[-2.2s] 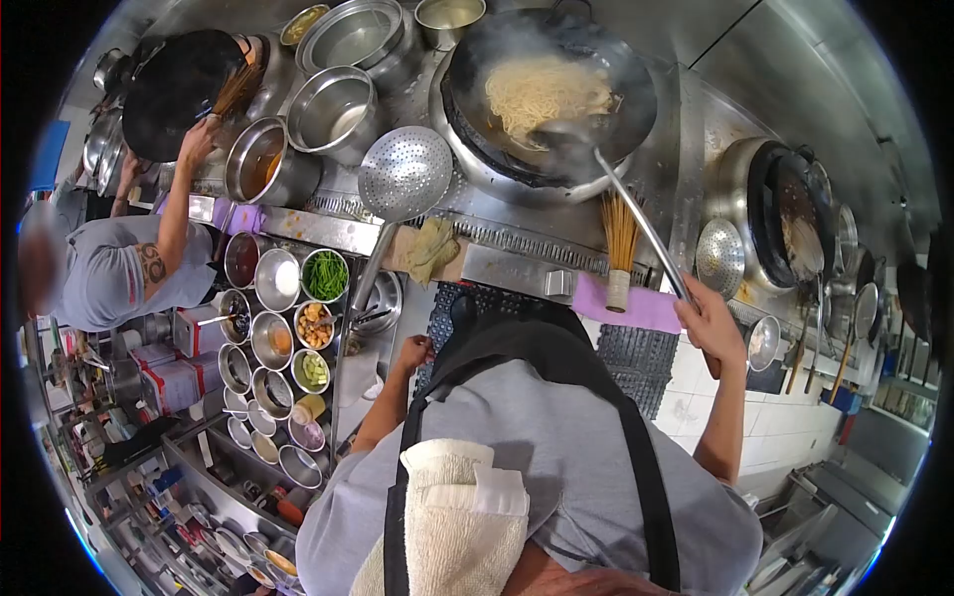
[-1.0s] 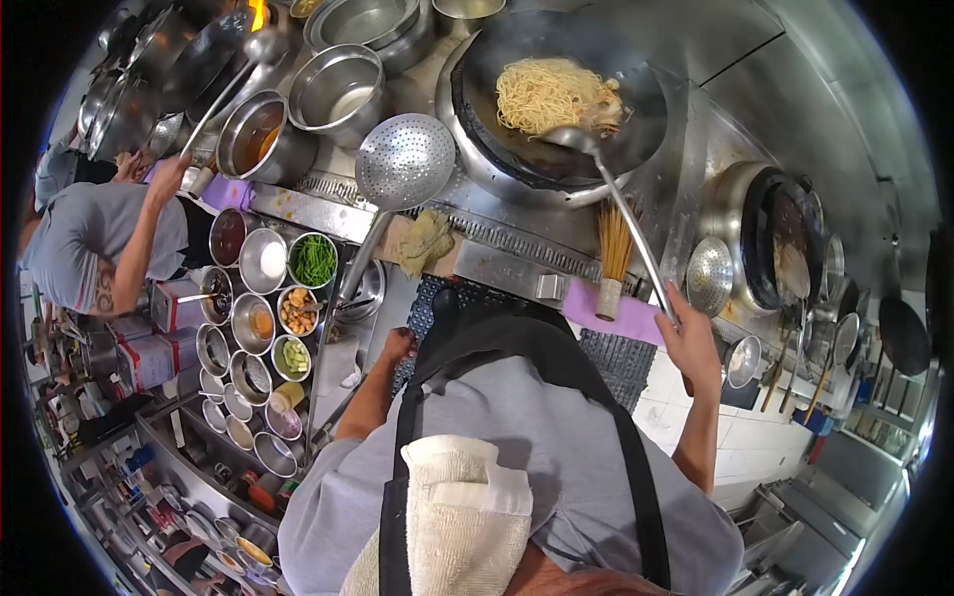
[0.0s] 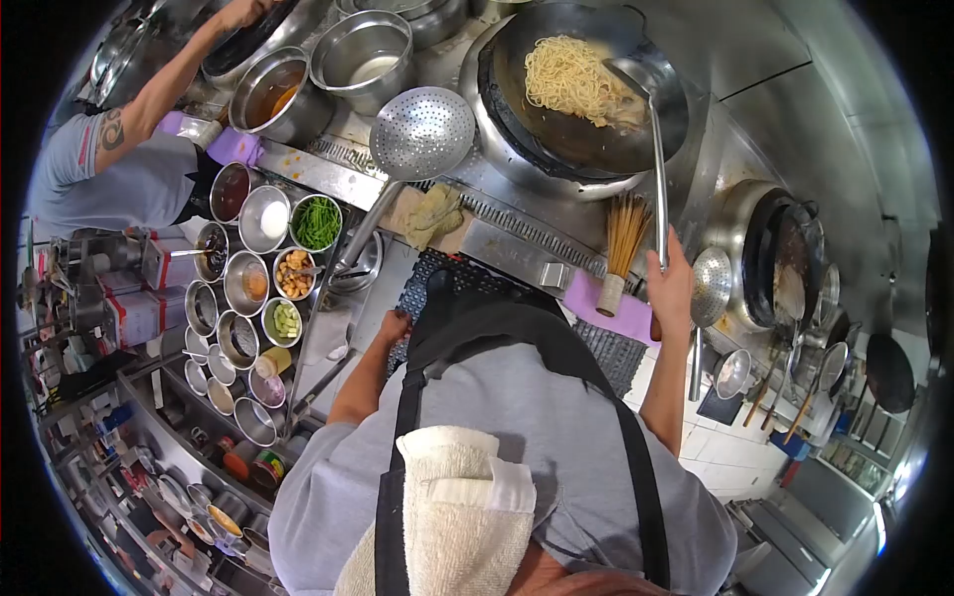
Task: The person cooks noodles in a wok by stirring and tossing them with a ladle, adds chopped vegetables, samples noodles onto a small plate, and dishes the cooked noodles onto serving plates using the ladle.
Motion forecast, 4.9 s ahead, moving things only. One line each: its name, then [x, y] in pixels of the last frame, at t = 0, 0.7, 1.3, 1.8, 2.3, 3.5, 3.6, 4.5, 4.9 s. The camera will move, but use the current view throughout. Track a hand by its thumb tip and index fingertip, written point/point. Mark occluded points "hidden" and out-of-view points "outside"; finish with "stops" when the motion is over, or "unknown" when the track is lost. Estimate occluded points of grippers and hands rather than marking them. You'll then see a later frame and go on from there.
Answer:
long steel ladle with wooden grip: [657, 149] [407, 60] [373, 65] [441, 68] [594, 147] [213, 248] [210, 251] [376, 104] [609, 126]
yellow noodles: [578, 80] [560, 70] [560, 70] [560, 70] [579, 77] stops
seasoning shaker bottle: [273, 362] [273, 362] [273, 362] [273, 362] [273, 362] [273, 362] [273, 362] [269, 365] [253, 370]
small metal sauce spoon: [191, 252] [191, 252] [191, 252] [191, 252] [191, 252] [215, 286] [215, 308] hidden hidden
left hand: [410, 313]/[411, 322] [398, 309]/[402, 319] [392, 334]/[397, 341] [391, 309]/[394, 316] [400, 318]/[405, 321] [213, 291]/[216, 289] [211, 295]/[215, 293] [282, 383]/[272, 381] [258, 358]/[239, 372]
right hand: [654, 255]/[663, 232] [477, 99]/[471, 107] [397, 72]/[403, 74] [532, 112]/[486, 105] [620, 253]/[624, 214] [260, 281]/[259, 268] [256, 283]/[254, 271] [427, 238]/[428, 186] [613, 218]/[631, 186]

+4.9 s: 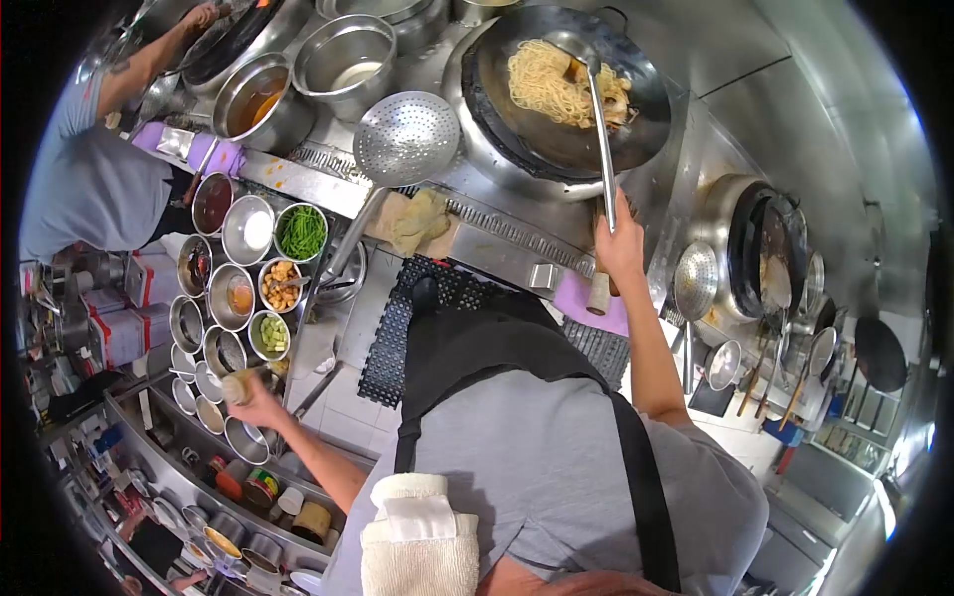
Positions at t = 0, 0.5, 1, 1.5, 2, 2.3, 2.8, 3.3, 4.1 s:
long steel ladle with wooden grip: [601, 127] [645, 141] [643, 141] [632, 124] [597, 119] [630, 162] [630, 104] [661, 130] [594, 128]
yellow noodles: [565, 86] [565, 86] [565, 86] [565, 86] [565, 93] [574, 114] stops
seasoning shaker bottle: [243, 386] [457, 95] [506, 66] [450, 124] [263, 383] [252, 387] [254, 376] stops
left hand: [247, 373]/[229, 389] [462, 125]/[443, 90] [501, 80]/[499, 63] [477, 127]/[457, 102] [263, 370]/[250, 375] [261, 371]/[244, 380] [330, 358]/[339, 355] [409, 294]/[406, 302] [456, 302]/[450, 289]
right hand: [606, 218]/[623, 186] [658, 239]/[648, 216] [643, 223]/[638, 208] [627, 206]/[625, 183] [620, 181]/[619, 146] [675, 260]/[676, 222] [621, 158]/[617, 145] [661, 204]/[668, 178] [617, 204]/[612, 168]

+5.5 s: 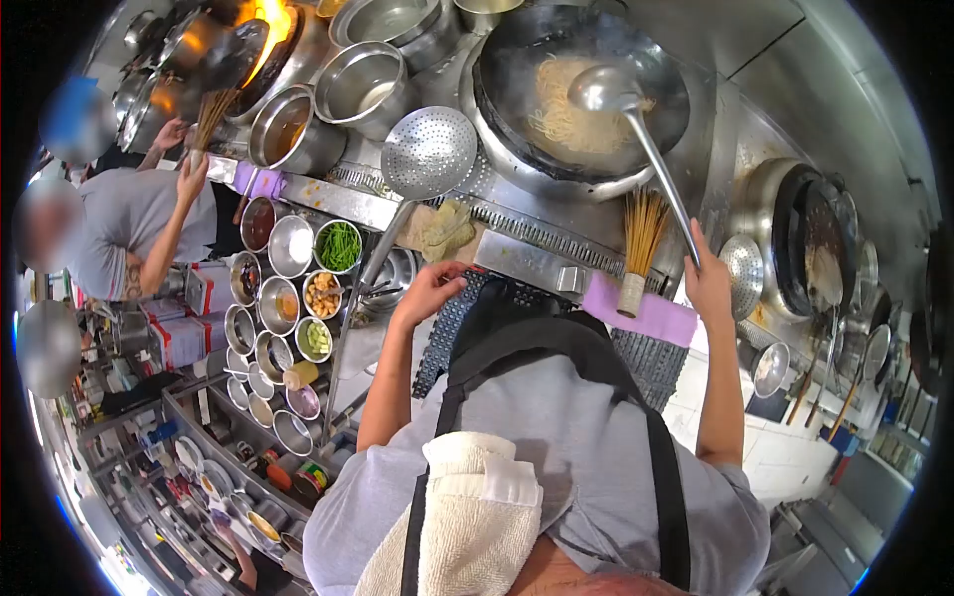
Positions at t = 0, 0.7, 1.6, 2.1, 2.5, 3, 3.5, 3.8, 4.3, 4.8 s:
long steel ladle with wooden grip: [648, 149] [649, 195] [595, 162] [662, 138] [653, 116] [657, 144] [622, 188] [608, 161] [597, 146] [572, 157]
yellow noodles: [584, 110] [575, 95] [578, 80] [581, 92] [581, 92] [581, 92] [581, 92] [585, 85] [576, 77] [555, 75]
left hand: [463, 283]/[466, 272] [443, 224]/[450, 213] [567, 173]/[562, 171] [567, 172]/[562, 170] [558, 295]/[562, 288] [569, 321]/[576, 305] [568, 323]/[577, 306] [543, 323]/[548, 303] [416, 252]/[413, 248] [411, 264]/[403, 221]
right hand: [687, 265]/[691, 221] [670, 305]/[680, 263] [616, 273]/[631, 235] [638, 220]/[664, 201] [641, 188]/[664, 164] [650, 233]/[668, 206] [657, 302]/[668, 260] [633, 254]/[645, 219] [623, 250]/[632, 217] [612, 230]/[590, 216]

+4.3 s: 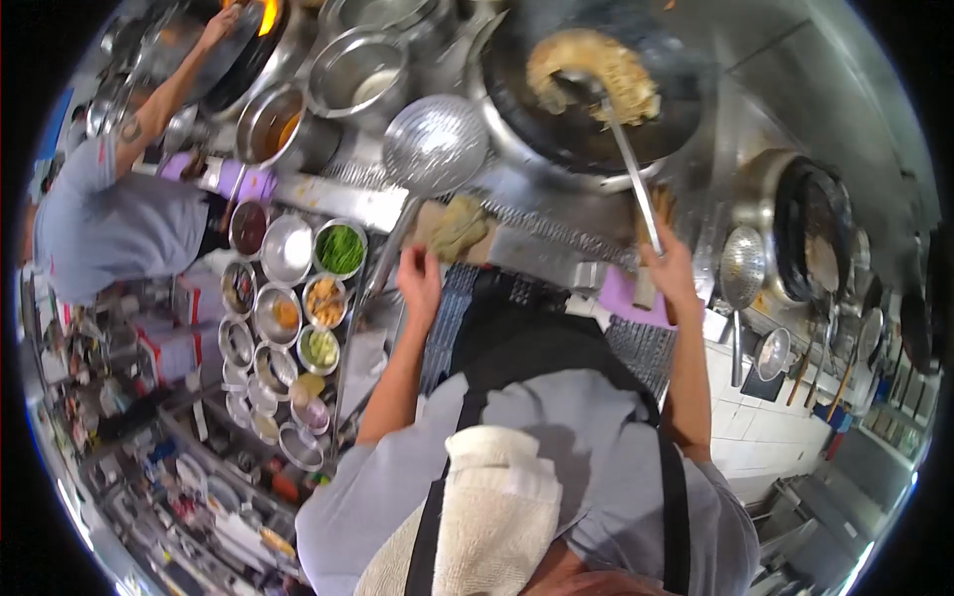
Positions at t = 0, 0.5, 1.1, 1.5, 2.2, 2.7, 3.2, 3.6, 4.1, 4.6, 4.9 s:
long steel ladle with wooden grip: [620, 142] [601, 154] [690, 113] [622, 142] [640, 176] [644, 153] [645, 187] [644, 180] [690, 107] [661, 93] [631, 138]
black wok: [593, 77] [593, 77] [593, 77] [595, 76] [586, 109] [593, 98] [596, 94] [601, 92] [603, 78] stops
yellow noodles: [596, 69] [583, 67] [600, 81] [614, 95] [642, 61] [625, 70] [613, 102] [616, 80] [602, 89] [602, 89] [610, 101]
left hand: [429, 253]/[425, 248] [420, 264]/[411, 219] [449, 270]/[444, 256] [600, 171]/[598, 159] [577, 231]/[557, 234] [585, 221]/[564, 226] [611, 192]/[588, 195] [602, 199]/[583, 203] [598, 227]/[603, 209] [574, 322]/[588, 299] [579, 326]/[589, 305]
right hand: [647, 247]/[654, 214] [643, 230]/[619, 214] [675, 177]/[674, 157] [667, 235]/[669, 193] [663, 289]/[674, 248] [660, 254]/[676, 212] [682, 294]/[692, 248] [668, 295]/[682, 254] [677, 166]/[677, 153] [659, 155]/[656, 141] [682, 223]/[683, 186]

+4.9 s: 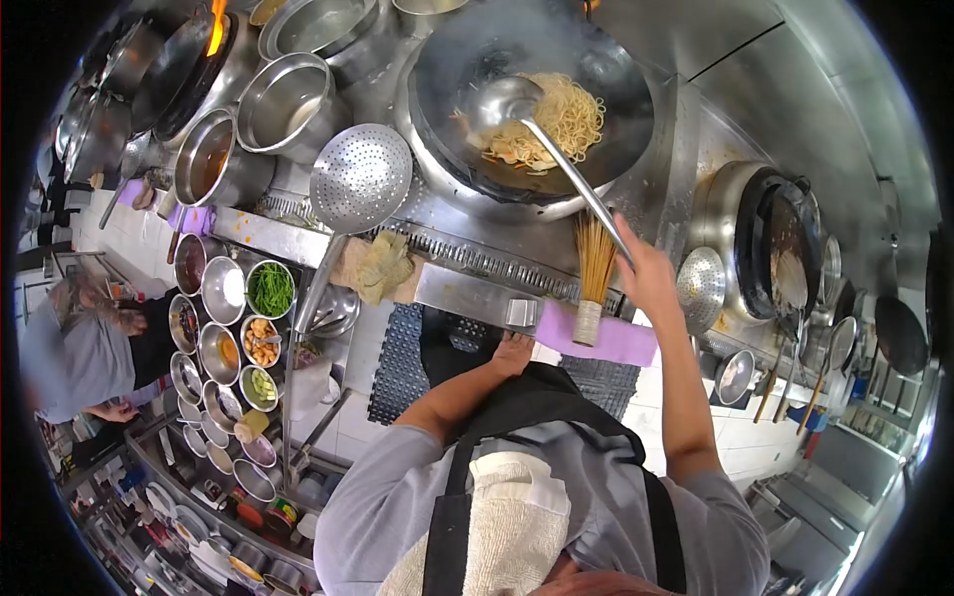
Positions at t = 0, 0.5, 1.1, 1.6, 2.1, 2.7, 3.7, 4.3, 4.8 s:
long steel ladle with wooden grip: [563, 164] [583, 195] [581, 180] [572, 165] [578, 187] [573, 164] [566, 176] [517, 187] [483, 223]
yellow noodles: [540, 122] [536, 115] [537, 100] [536, 86] stops
left hand: [522, 359]/[532, 337] [518, 354]/[520, 337] [406, 363]/[404, 368] [391, 353]/[394, 355] [386, 346]/[388, 349] [404, 352]/[412, 360] [437, 345]/[435, 340] [495, 310]/[501, 308] [428, 209]/[404, 174]
right hand: [623, 257]/[623, 215] [611, 312]/[624, 275] [620, 279]/[625, 238] [603, 264]/[613, 228] [610, 302]/[619, 263] [592, 253]/[597, 220] [571, 274]/[572, 271] [622, 374]/[594, 329] [588, 391]/[567, 350]

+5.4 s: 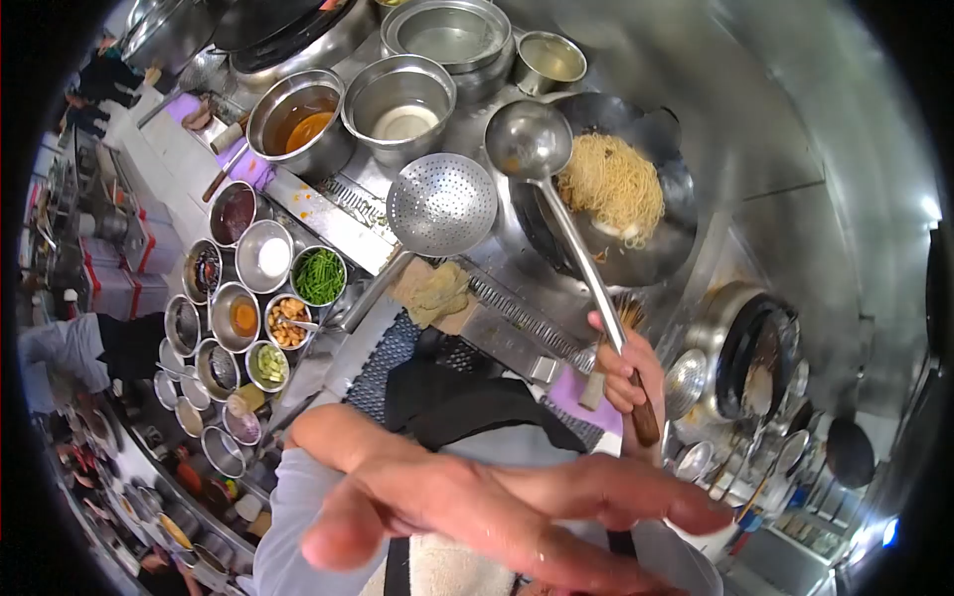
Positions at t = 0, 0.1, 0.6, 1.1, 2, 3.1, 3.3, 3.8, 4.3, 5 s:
long steel ladle with wooden grip: [566, 226] [577, 180] [568, 79] [467, 44] [499, 39] [734, 281] [732, 290] [686, 262] [681, 247] [634, 313]
yellow noodles: [611, 188] [611, 188] [611, 188] [611, 188] [611, 188] [611, 188] [611, 188] [611, 188] [611, 188] [614, 226]
olive-green cloth: [438, 294] [438, 294] [438, 294] [438, 294] [438, 294] [438, 294] [444, 289] [439, 280] [458, 305] [553, 281]
left hand: [290, 511]/outside [237, 509]/outside [248, 373]/[381, 279] [396, 336]/[399, 318] [415, 332]/[422, 317] [499, 392]/[503, 378] [465, 332]/[464, 296] [453, 301]/[448, 265] [485, 295]/[502, 304] [578, 274]/[583, 272]
right hand: [626, 343]/[599, 318] [627, 284]/[604, 260] [568, 119]/[578, 109] [488, 37]/[467, 46] [522, 38]/[516, 45] [722, 311]/[719, 314] [693, 344]/[707, 334] [654, 311]/[675, 295] [650, 293]/[665, 277] [617, 416]/[635, 381]

